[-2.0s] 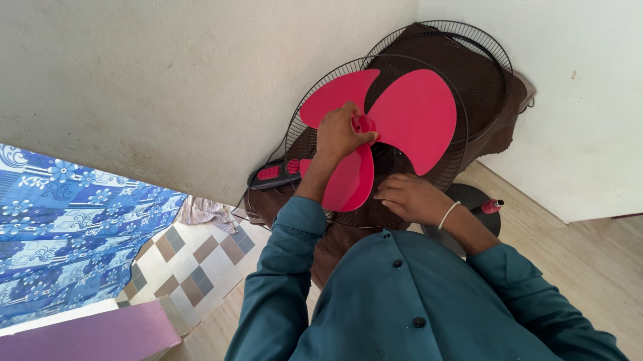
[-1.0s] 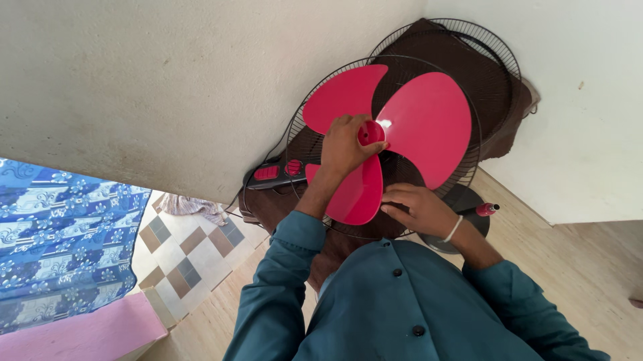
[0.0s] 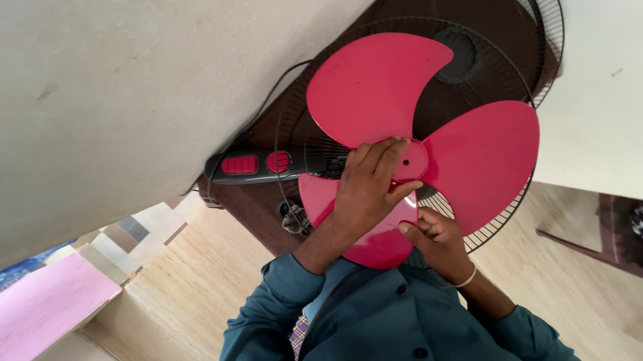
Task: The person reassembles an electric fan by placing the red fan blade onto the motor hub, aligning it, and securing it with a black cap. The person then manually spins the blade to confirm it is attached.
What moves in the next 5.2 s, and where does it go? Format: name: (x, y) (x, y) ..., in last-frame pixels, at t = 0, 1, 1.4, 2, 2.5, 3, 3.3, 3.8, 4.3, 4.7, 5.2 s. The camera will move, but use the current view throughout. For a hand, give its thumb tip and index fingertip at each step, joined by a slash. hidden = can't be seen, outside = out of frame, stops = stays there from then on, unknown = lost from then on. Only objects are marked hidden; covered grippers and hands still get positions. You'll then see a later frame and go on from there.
red three-blade fan propeller: (405, 161) (405, 154) (406, 153) (407, 152) (408, 151) (406, 148) (407, 150) (406, 156) (414, 157) (410, 165) (402, 169)
left hand: (420, 187)/(402, 140) (417, 185)/(396, 149) (416, 186)/(396, 150) (417, 182)/(396, 147) (417, 182)/(394, 142) (415, 178)/(395, 139) (414, 178)/(394, 139) (411, 176)/(395, 134) (410, 169)/(395, 125) (407, 172)/(393, 129) (394, 175)/(390, 137)
right hand: (405, 228)/(401, 225) (404, 228)/(410, 238) (403, 227)/(399, 223) (403, 226)/(398, 221) (402, 229)/(399, 223) (402, 223)/(397, 213) (401, 223)/(397, 214) (392, 215)/(390, 209) (402, 226)/(401, 215) (442, 201)/(444, 183) (429, 179)/(421, 151)

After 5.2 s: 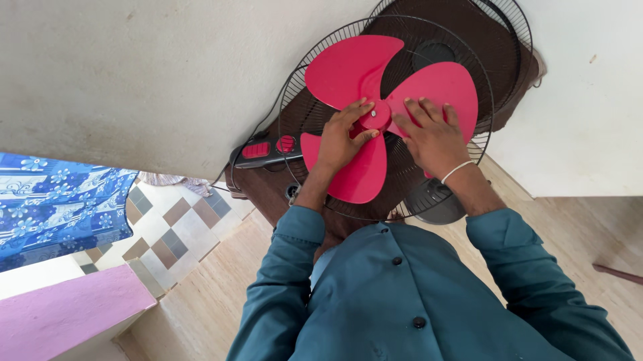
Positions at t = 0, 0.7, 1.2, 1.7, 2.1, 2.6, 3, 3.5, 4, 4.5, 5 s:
round black cap: (292, 191) (292, 191) (292, 191) (298, 197) (303, 203) (306, 183) (373, 166) (362, 152) (302, 173) (307, 175) (370, 168)
small dirty grey rag: (302, 191) (302, 191) (302, 191) (323, 186) (320, 195) (333, 188) (388, 177) (372, 210) (322, 242) (309, 223) (295, 204)
left hand: (376, 136)/(370, 105) (261, 177)/(259, 166) (297, 198)/(298, 177) (316, 202)/(307, 186) (301, 194)/(303, 202) (298, 175)/(306, 170) (378, 161)/(377, 156) (352, 141)/(361, 140) (308, 171)/(300, 172) (322, 179)/(308, 171) (386, 179)/(365, 164)
right hand: (408, 142)/(398, 116) (402, 147)/(398, 121) (331, 227)/(326, 221) (334, 215)/(322, 184) (322, 205)/(320, 198) (333, 196)/(336, 184) (384, 186)/(387, 160) (368, 218)/(375, 204) (331, 244)/(316, 227) (331, 227)/(323, 215) (387, 174)/(380, 149)

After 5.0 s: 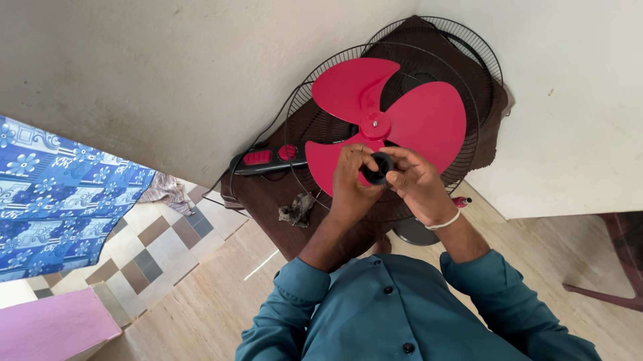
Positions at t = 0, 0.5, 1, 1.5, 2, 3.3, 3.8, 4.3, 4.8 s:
round black cap: (377, 167) (403, 158) (390, 173) (392, 159) (386, 118) (376, 130) stops
left hand: (390, 180)/(372, 165) (394, 174)/(387, 142) (387, 158)/(384, 158) (381, 170)/(376, 146) (361, 171)/(356, 152) (368, 172)/(363, 148) (368, 171)/(361, 147) (372, 168)/(356, 130) (373, 168)/(356, 130)
right hand: (392, 174)/(384, 153) (416, 169)/(405, 146) (409, 180)/(389, 158) (393, 172)/(393, 150) (384, 136)/(379, 111) (383, 140)/(370, 120) (378, 142)/(378, 111) (369, 138)/(388, 122) (375, 138)/(373, 117)

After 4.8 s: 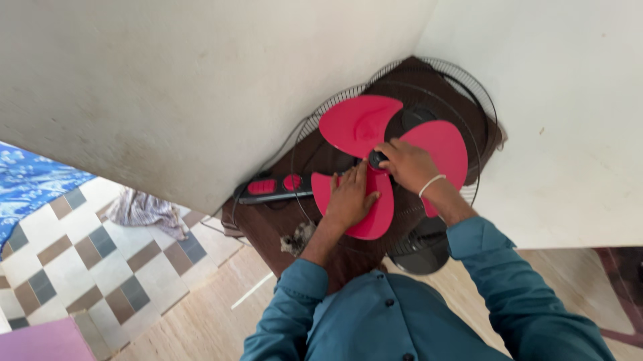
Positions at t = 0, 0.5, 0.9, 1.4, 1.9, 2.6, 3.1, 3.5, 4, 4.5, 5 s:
right hand: (380, 167)/(378, 148) (373, 171)/(385, 138) (369, 164)/(392, 152) (381, 167)/(385, 151) (380, 169)/(380, 148) (389, 170)/(379, 150) (387, 168)/(382, 150) (380, 171)/(394, 152) (379, 170)/(390, 151) (380, 177)/(388, 150) (382, 170)/(383, 150)

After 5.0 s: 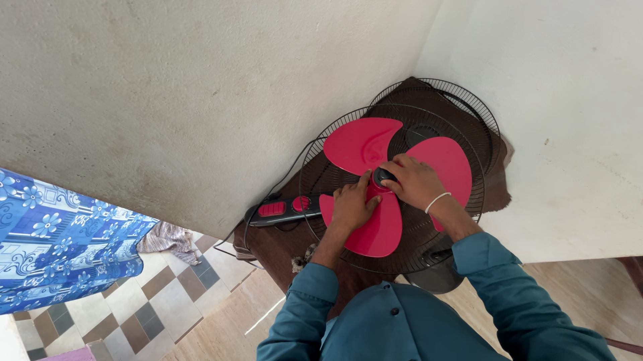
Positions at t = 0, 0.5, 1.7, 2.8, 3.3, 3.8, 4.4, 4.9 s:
right hand: (384, 184)/(384, 165) (381, 184)/(386, 166) (380, 183)/(380, 162) (390, 185)/(376, 156) (393, 185)/(373, 154) (401, 181)/(391, 147) (408, 183)/(402, 150) (410, 181)/(402, 151)

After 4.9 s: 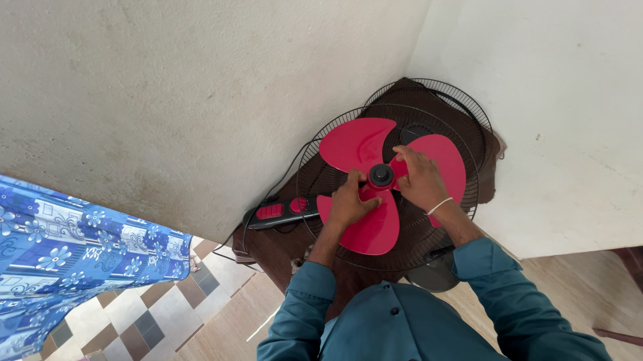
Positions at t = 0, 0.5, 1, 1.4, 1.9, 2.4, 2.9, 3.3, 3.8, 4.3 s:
left hand: (381, 201)/(363, 177) (379, 206)/(365, 170) (371, 200)/(361, 169) (364, 197)/(361, 170) (360, 196)/(359, 170) (355, 194)/(357, 169) (354, 193)/(359, 167) (356, 193)/(361, 178) (356, 195)/(365, 179) (359, 190)/(353, 168)
right hand: (406, 179)/(397, 148) (406, 178)/(396, 149) (400, 178)/(393, 151) (401, 177)/(394, 150) (403, 176)/(395, 150) (406, 175)/(399, 149) (407, 175)/(399, 152) (407, 173)/(399, 154) (401, 176)/(395, 157) (375, 179)/(379, 161)

